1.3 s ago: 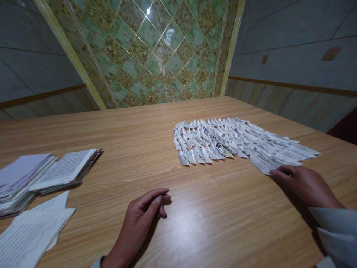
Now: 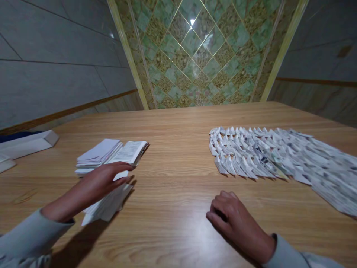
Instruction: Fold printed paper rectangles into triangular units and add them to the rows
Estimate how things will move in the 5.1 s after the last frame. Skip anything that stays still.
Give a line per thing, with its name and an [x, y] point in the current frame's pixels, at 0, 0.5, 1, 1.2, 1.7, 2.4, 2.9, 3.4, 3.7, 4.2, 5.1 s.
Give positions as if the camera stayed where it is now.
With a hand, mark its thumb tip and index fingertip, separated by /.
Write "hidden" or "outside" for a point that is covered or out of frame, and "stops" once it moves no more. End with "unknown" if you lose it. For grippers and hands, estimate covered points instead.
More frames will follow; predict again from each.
printed paper rectangle: [128, 152] [128, 152] [133, 148] [133, 148] [133, 149] [181, 176] [224, 218] [216, 198] [217, 208] [215, 205] [212, 201]
left hand: [134, 177]/[134, 171] [133, 164]/[132, 159] [133, 158]/[131, 155] [134, 158]/[131, 155] [128, 155]/[128, 157] [167, 196]/[178, 191] [210, 238]/[213, 231] [203, 215]/[210, 212] [204, 219]/[211, 224] [207, 220]/[205, 225] [202, 216]/[206, 217]
right hand: [210, 212]/[216, 220] [208, 213]/[216, 223] [208, 212]/[215, 222] [208, 212]/[216, 222] [208, 212]/[216, 221] [219, 197]/[217, 170] [240, 221]/[236, 227] [234, 219]/[232, 227] [234, 240]/[222, 226] [228, 220]/[235, 228] [222, 207]/[215, 202]

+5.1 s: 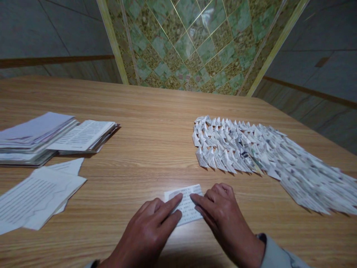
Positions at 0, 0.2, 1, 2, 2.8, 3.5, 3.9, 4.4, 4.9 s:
printed paper rectangle: [186, 204] [185, 204] [185, 200] [186, 202] [184, 203] [188, 197] [182, 196] [194, 205] [190, 203]
left hand: [172, 217]/[178, 216] [172, 217]/[178, 215] [170, 226]/[189, 212] [177, 238]/[193, 215] [160, 237]/[170, 226] [189, 216]/[191, 217] [178, 213]/[180, 211] [181, 220]/[194, 210] [181, 213]/[186, 215]
right hand: [197, 204]/[190, 199] [197, 203]/[190, 198] [194, 203]/[190, 199] [195, 225]/[192, 221] [198, 220]/[207, 225] [195, 209]/[199, 220] [212, 198]/[214, 204] [206, 203]/[203, 210] [204, 224]/[200, 220]

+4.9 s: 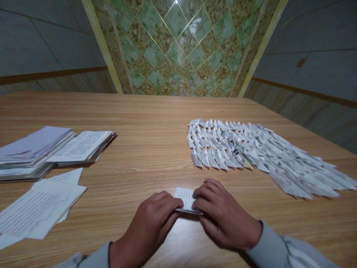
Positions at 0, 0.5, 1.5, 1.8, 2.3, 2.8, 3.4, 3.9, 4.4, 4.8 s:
printed paper rectangle: [187, 201] [188, 200] [188, 201] [187, 200] [187, 199] [189, 198] [187, 200] [188, 200] [197, 201] [191, 204]
left hand: [179, 210]/[183, 212] [177, 203]/[182, 184] [177, 199]/[182, 182] [175, 199]/[180, 180] [188, 237]/[195, 208] [185, 253]/[194, 210] [169, 241]/[181, 211] [173, 220]/[182, 205] [187, 206]/[198, 190] [188, 203]/[192, 206]
right hand: [201, 218]/[196, 215] [193, 207]/[198, 209] [196, 197]/[198, 201] [194, 195]/[198, 199] [194, 195]/[198, 198] [195, 221]/[194, 221] [199, 228]/[204, 228] [199, 227]/[207, 229] [203, 203]/[207, 214] [209, 192]/[201, 192]

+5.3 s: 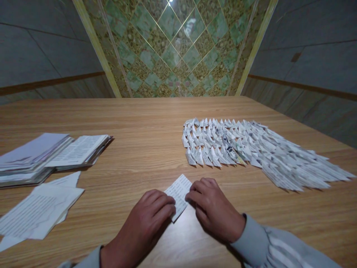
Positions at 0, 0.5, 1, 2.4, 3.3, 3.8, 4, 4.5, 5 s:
printed paper rectangle: [178, 197] [179, 194] [178, 192] [179, 189] [181, 189] [183, 191] [181, 195] [186, 202] [186, 201]
left hand: [173, 212]/[175, 216] [174, 207]/[174, 211] [175, 202]/[167, 204] [176, 205]/[177, 206] [169, 197]/[173, 195] [177, 204]/[179, 204] [176, 205]/[174, 210] [179, 211]/[182, 211] [182, 231]/[188, 212]
right hand: [196, 204]/[188, 205] [186, 211]/[186, 209] [182, 203]/[186, 207] [182, 206]/[182, 205] [187, 195]/[190, 202] [184, 201]/[188, 208] [185, 207]/[185, 209] [193, 207]/[192, 206] [194, 204]/[197, 204]

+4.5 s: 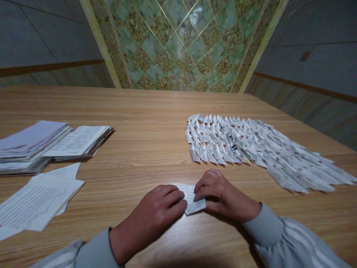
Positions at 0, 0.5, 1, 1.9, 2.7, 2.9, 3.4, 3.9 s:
printed paper rectangle: [190, 199] [189, 198] [188, 197] [186, 196] [185, 192] [185, 192] [188, 193] [187, 199]
left hand: [184, 208]/[186, 207] [185, 228]/[192, 209] [179, 228]/[191, 214] [180, 236]/[194, 212] [186, 241]/[197, 211] [185, 243]/[196, 211] [186, 248]/[195, 211] [189, 255]/[199, 215]
right hand: [197, 204]/[196, 203] [198, 201]/[202, 201] [195, 197]/[199, 195] [194, 196]/[197, 192] [193, 204]/[189, 203] [192, 206]/[194, 210] [201, 193]/[202, 198] [194, 196]/[194, 194]

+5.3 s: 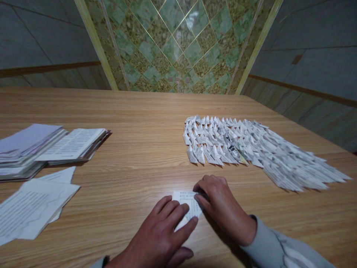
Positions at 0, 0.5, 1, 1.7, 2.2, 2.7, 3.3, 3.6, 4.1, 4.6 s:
left hand: [189, 249]/[198, 222] [189, 249]/[198, 221] [190, 253]/[198, 222] [191, 250]/[198, 221] [189, 238]/[196, 220] [190, 237]/[197, 221] [182, 202]/[181, 206] [182, 208]/[185, 205] [180, 212]/[184, 205] [168, 213]/[176, 206]
right hand: [198, 197]/[195, 196] [196, 195]/[195, 200] [194, 197]/[193, 199] [193, 197]/[193, 201] [199, 198]/[200, 199] [196, 200]/[195, 198] [188, 201]/[193, 206] [188, 208]/[190, 209] [196, 211]/[195, 213] [194, 210]/[193, 210]

